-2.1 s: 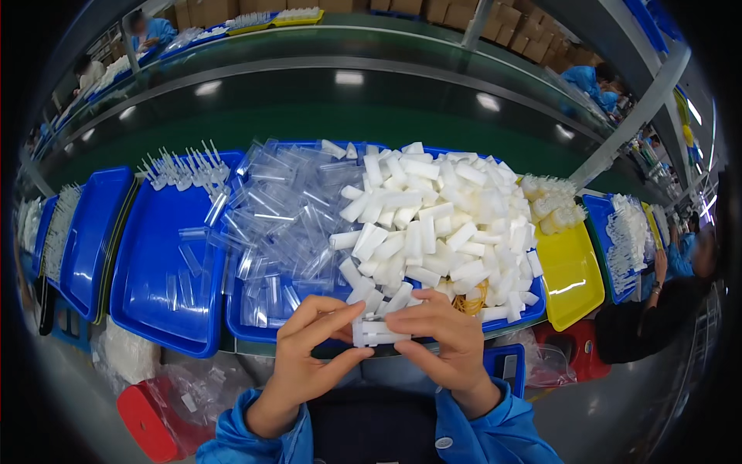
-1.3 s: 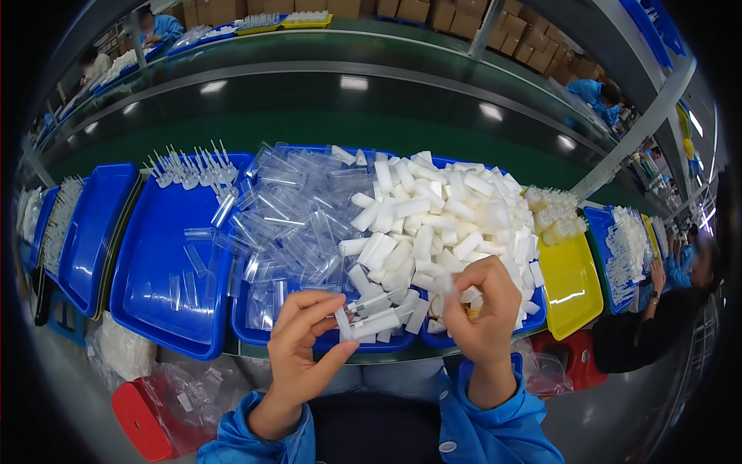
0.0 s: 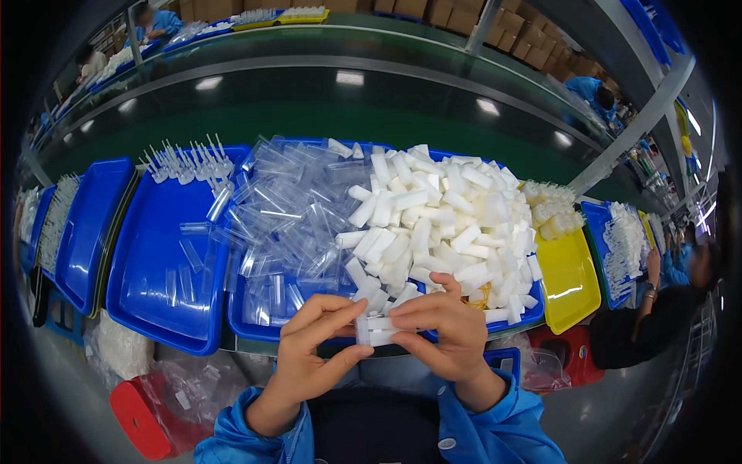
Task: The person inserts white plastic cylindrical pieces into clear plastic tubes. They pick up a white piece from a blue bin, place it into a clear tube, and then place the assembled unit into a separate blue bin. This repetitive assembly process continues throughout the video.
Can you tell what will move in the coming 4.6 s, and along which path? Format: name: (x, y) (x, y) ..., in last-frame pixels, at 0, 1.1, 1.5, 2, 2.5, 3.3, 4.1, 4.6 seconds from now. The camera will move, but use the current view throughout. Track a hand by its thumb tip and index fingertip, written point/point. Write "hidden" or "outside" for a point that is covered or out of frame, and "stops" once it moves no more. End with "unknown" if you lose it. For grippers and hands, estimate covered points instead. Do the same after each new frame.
white foam wedge: hidden hidden (445, 291) (423, 314) (398, 328) hidden hidden hidden
white foam wedge: hidden hidden hidden hidden hidden hidden (482, 240) (417, 306)
left hand: (371, 348)/(365, 302) (366, 343)/(353, 297) (363, 343)/(350, 297) (372, 347)/(361, 301) (378, 354)/(371, 309) (358, 344)/(344, 302) (362, 345)/(347, 299) (363, 342)/(349, 298)
right hand: (395, 338)/(398, 328) (465, 213)/(464, 205) (452, 297)/(456, 288) (433, 322)/(436, 310) (413, 339)/(419, 327) (487, 247)/(483, 241) (489, 255)/(492, 246) (433, 319)/(435, 310)

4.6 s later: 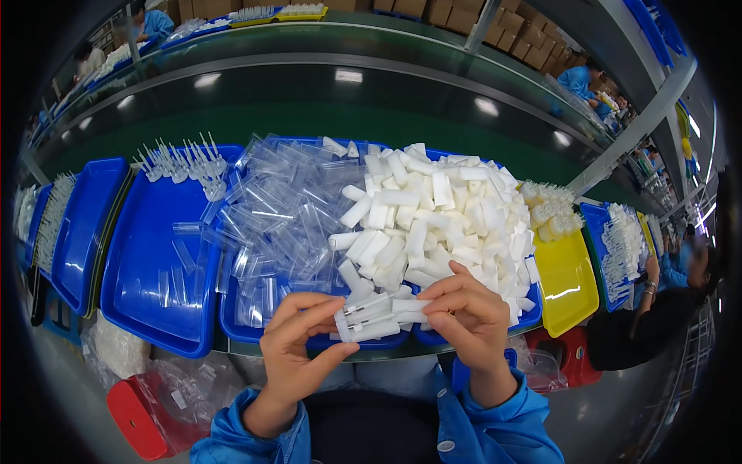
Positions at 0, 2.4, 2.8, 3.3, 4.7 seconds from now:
white pronged plastic holder: (363, 321) (361, 321) (362, 320) (363, 319) (272, 298)
white foam wedge: hidden (415, 299) (409, 307) (405, 314) hidden
left hand: (357, 345)/(342, 301) (354, 347)/(338, 306) (355, 347)/(340, 305) (358, 346)/(344, 305) (263, 326)/(249, 290)
right hand: (428, 323)/(430, 313) (434, 301)/(438, 290) (425, 308)/(428, 294) (416, 318)/(417, 304) (352, 281)/(327, 263)

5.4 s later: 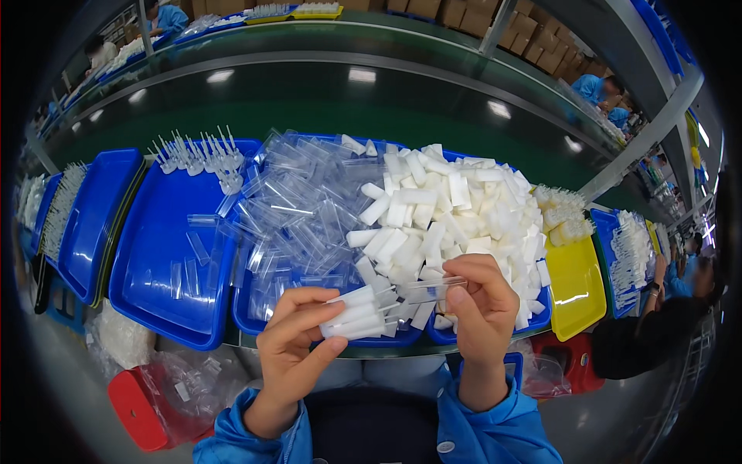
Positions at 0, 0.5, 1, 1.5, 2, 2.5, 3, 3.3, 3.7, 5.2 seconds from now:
white pronged plastic holder: (351, 316) (353, 316) (356, 317) (361, 321) (367, 325) (360, 321) (364, 324) (358, 308) (323, 304) (340, 320)
clear plastic tube: (431, 289) (422, 300) (410, 314) (402, 313) (396, 311) (391, 306) (389, 308) (374, 293) (332, 290) hidden
left hand: (344, 340)/(341, 306) (345, 341)/(345, 307) (352, 340)/(348, 306) (358, 348)/(360, 316) (368, 353)/(358, 318) (362, 348)/(349, 317) (362, 352)/(351, 320) (370, 336)/(349, 311) (337, 330)/(300, 303) (336, 348)/(324, 310)
right hand: (450, 291)/(451, 268) (439, 298)/(441, 278) (422, 316)/(423, 295) (418, 316)/(424, 299) (407, 310)/(418, 287) (402, 309)/(413, 293) (410, 307)/(416, 288) (343, 338)/(398, 264) (333, 336)/(348, 283) (426, 305)/(432, 279)

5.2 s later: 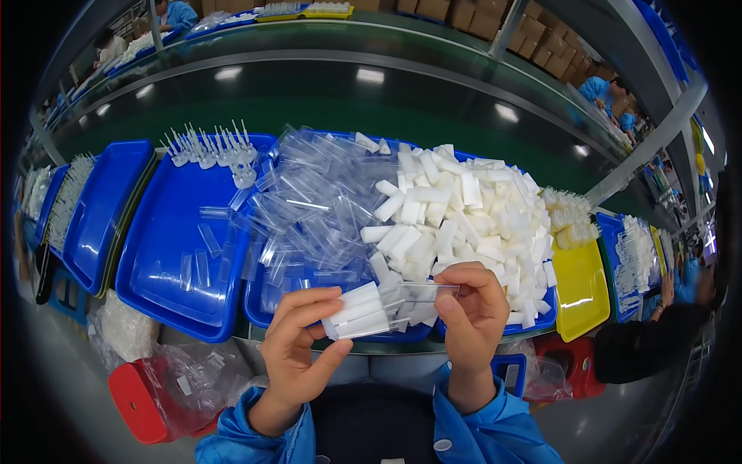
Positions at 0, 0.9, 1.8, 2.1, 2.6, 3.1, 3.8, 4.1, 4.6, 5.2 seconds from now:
white pronged plastic holder: (355, 313) (358, 312) (367, 315) (371, 321) (370, 310) (358, 308) (270, 292) (308, 305) (348, 317) (356, 318)
clear plastic tube: (429, 291) (416, 310) (420, 311) (414, 312) (402, 293) (365, 302) hidden hidden hidden hidden
clear plastic tube: hidden hidden hidden hidden hidden hidden hidden (403, 296) (405, 308) (409, 314)
left hand: (349, 341)/(339, 302) (353, 338)/(342, 302) (362, 344)/(357, 311) (363, 348)/(369, 317) (367, 336)/(362, 302) (365, 331)/(338, 297) (262, 318)/(244, 281) (311, 331)/(291, 287) (348, 342)/(339, 306) (355, 345)/(348, 305)
right hand: (440, 299)/(447, 274) (429, 316)/(431, 294) (436, 315)/(436, 294) (433, 313)/(437, 294) (392, 316)/(430, 261) (346, 333)/(378, 279) (327, 299)/(328, 283) (409, 296)/(394, 274) (421, 311)/(421, 290) (420, 318)/(424, 299)

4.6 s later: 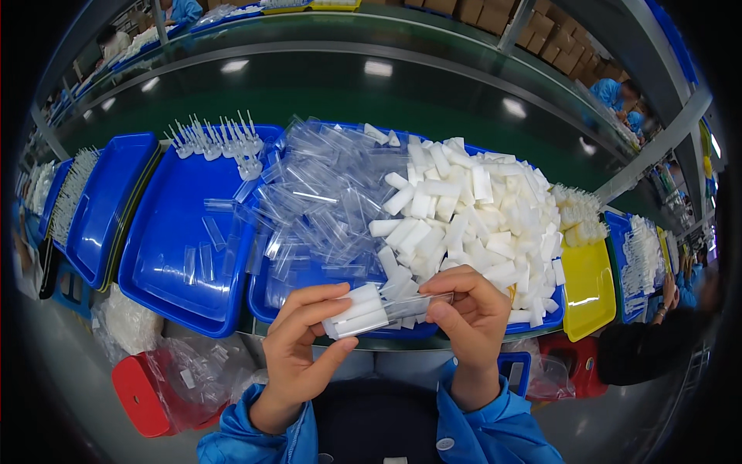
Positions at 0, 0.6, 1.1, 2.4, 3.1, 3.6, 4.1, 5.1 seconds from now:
white pronged plastic holder: (355, 313) (363, 314) (368, 315) (230, 287) (350, 308) (370, 315) (372, 312) (381, 315)
clear plastic tube: hidden hidden hidden hidden (435, 293) (439, 297) (428, 303) (422, 302)
left hand: (353, 339)/(346, 302) (361, 342)/(355, 301) (363, 343)/(371, 313) (225, 316)/(202, 279) (348, 333)/(331, 292) (367, 339)/(360, 299) (370, 342)/(363, 298) (376, 340)/(380, 304)
right hand: (429, 308)/(430, 286) (428, 315)/(433, 296) (427, 310)/(432, 290) (314, 302)/(298, 278) (460, 300)/(458, 284) (453, 304)/(462, 273) (444, 308)/(452, 281) (432, 306)/(450, 266)

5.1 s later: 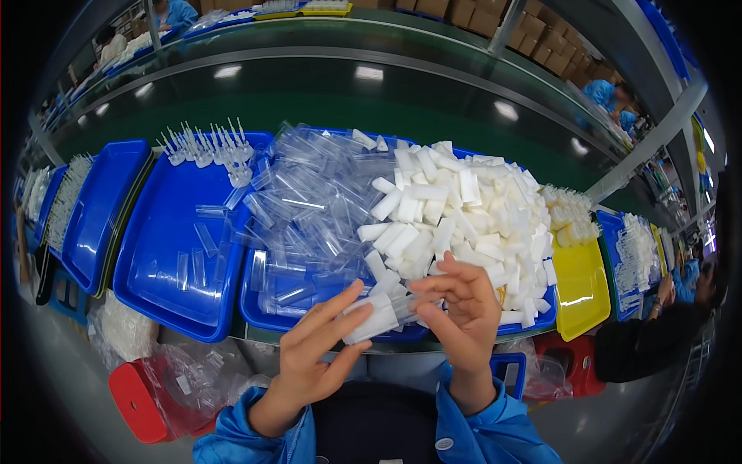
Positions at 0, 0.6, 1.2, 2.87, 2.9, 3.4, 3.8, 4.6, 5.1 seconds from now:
white pronged plastic holder: (370, 319) (368, 314) (359, 311) (248, 281) (256, 284) (346, 312) (358, 313) stops
clear plastic tube: (410, 305) (390, 299) (380, 295) hidden hidden hidden hidden hidden hidden
clear plastic tube: hidden hidden hidden (336, 287) (343, 287) (430, 293) (412, 307) (410, 306) (394, 301)
left hand: (366, 343)/(368, 308) (368, 336)/(357, 303) (361, 336)/(348, 298) (244, 307)/(226, 266) (253, 309)/(233, 267) (351, 339)/(336, 294) (361, 340)/(350, 303) (360, 335)/(370, 313) (358, 341)/(363, 319)
right hand: (421, 309)/(438, 270) (344, 346)/(400, 260) (369, 321)/(411, 259) (344, 304)/(335, 272) (354, 306)/(347, 272) (443, 292)/(444, 275) (431, 305)/(432, 286) (427, 308)/(428, 291) (414, 302)/(413, 288)

